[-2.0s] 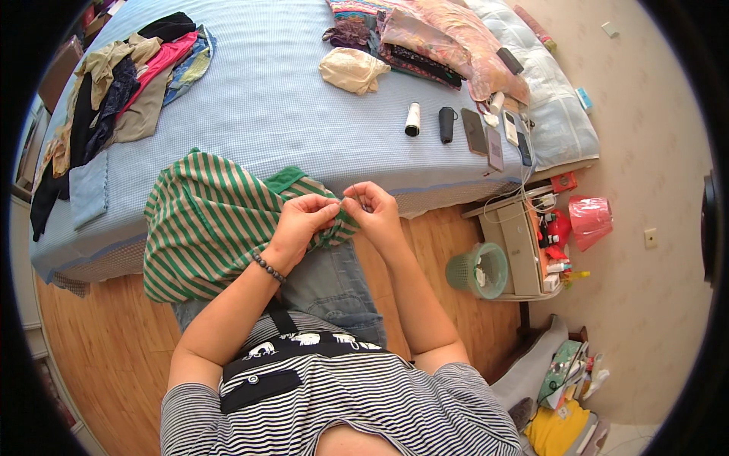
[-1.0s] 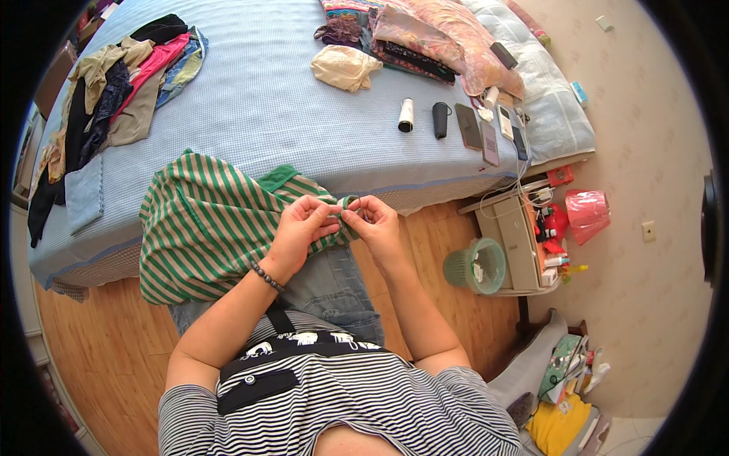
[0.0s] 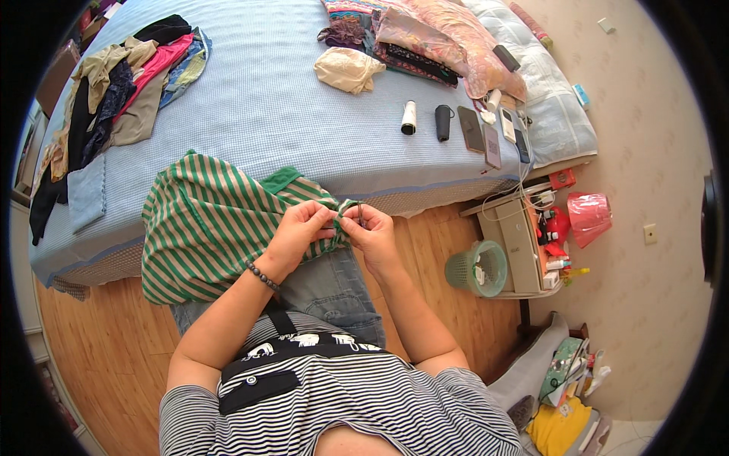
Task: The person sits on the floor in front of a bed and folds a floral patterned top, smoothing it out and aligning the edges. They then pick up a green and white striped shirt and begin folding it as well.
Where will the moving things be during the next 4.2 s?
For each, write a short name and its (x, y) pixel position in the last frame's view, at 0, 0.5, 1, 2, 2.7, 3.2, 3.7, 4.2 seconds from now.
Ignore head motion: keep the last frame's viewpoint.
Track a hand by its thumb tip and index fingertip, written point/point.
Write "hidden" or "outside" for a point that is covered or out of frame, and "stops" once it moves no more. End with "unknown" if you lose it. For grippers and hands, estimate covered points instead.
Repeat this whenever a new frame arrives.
small purple thread snips: (361, 218) (362, 218) (366, 225) (344, 252) (361, 222) (355, 220) (355, 220) (341, 255)
right hand: (343, 218)/(344, 216) (343, 220)/(345, 219) (350, 220)/(352, 216) (341, 223)/(330, 238) (342, 218)/(344, 214) (334, 216)/(340, 219) (335, 216)/(339, 218) (340, 230)/(328, 246)

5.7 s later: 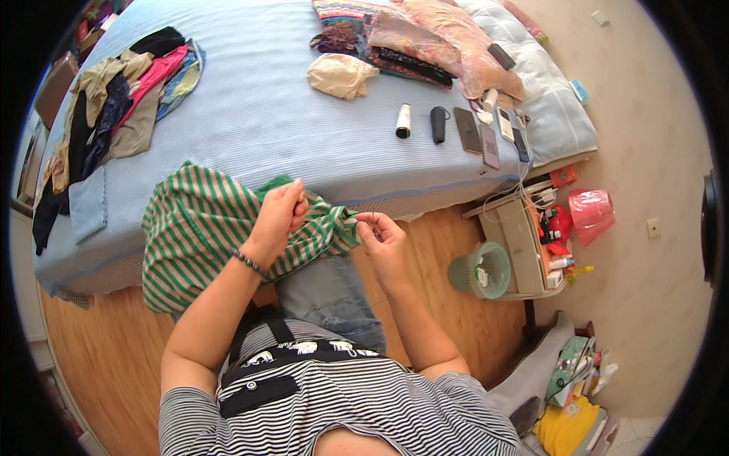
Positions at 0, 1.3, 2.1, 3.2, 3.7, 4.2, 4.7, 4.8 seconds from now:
green and white striped shirt: (226, 231) (228, 238) (245, 275) (229, 254) (230, 257) (241, 253) (228, 251) (228, 252)
small purple thread snips: (376, 228) (350, 225) (420, 254) hidden (348, 176) (334, 191) (338, 265) (334, 265)
left hand: (304, 181)/(301, 200) (161, 211)/(142, 190) (158, 329)/(161, 322) (122, 253)/(123, 241) (143, 240)/(140, 230) (240, 192)/(234, 185) (301, 248)/(300, 233) (300, 246)/(300, 232)
right hand: (358, 224)/(356, 219) (328, 226)/(344, 227) (403, 253)/(404, 247) (353, 179)/(356, 178) (328, 174)/(332, 167) (324, 190)/(331, 189) (316, 263)/(319, 265) (314, 264)/(316, 262)

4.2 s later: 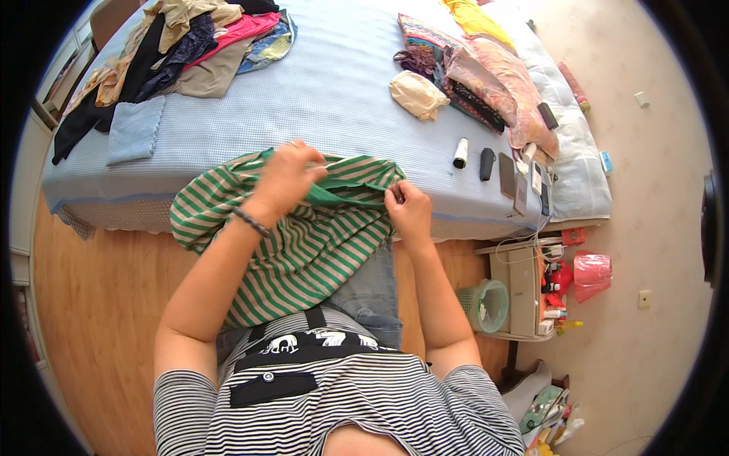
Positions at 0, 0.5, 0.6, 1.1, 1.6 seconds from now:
small purple thread snips: (399, 196) (392, 262) (389, 261) (403, 254) (398, 241)
left hand: (318, 170)/(313, 161) (363, 238)/(364, 224) (364, 236)/(366, 223) (365, 232)/(371, 220) (362, 232)/(365, 226)
right hand: (390, 192)/(396, 194) (373, 255)/(374, 258) (372, 256)/(373, 255) (388, 250)/(396, 236) (375, 243)/(380, 236)

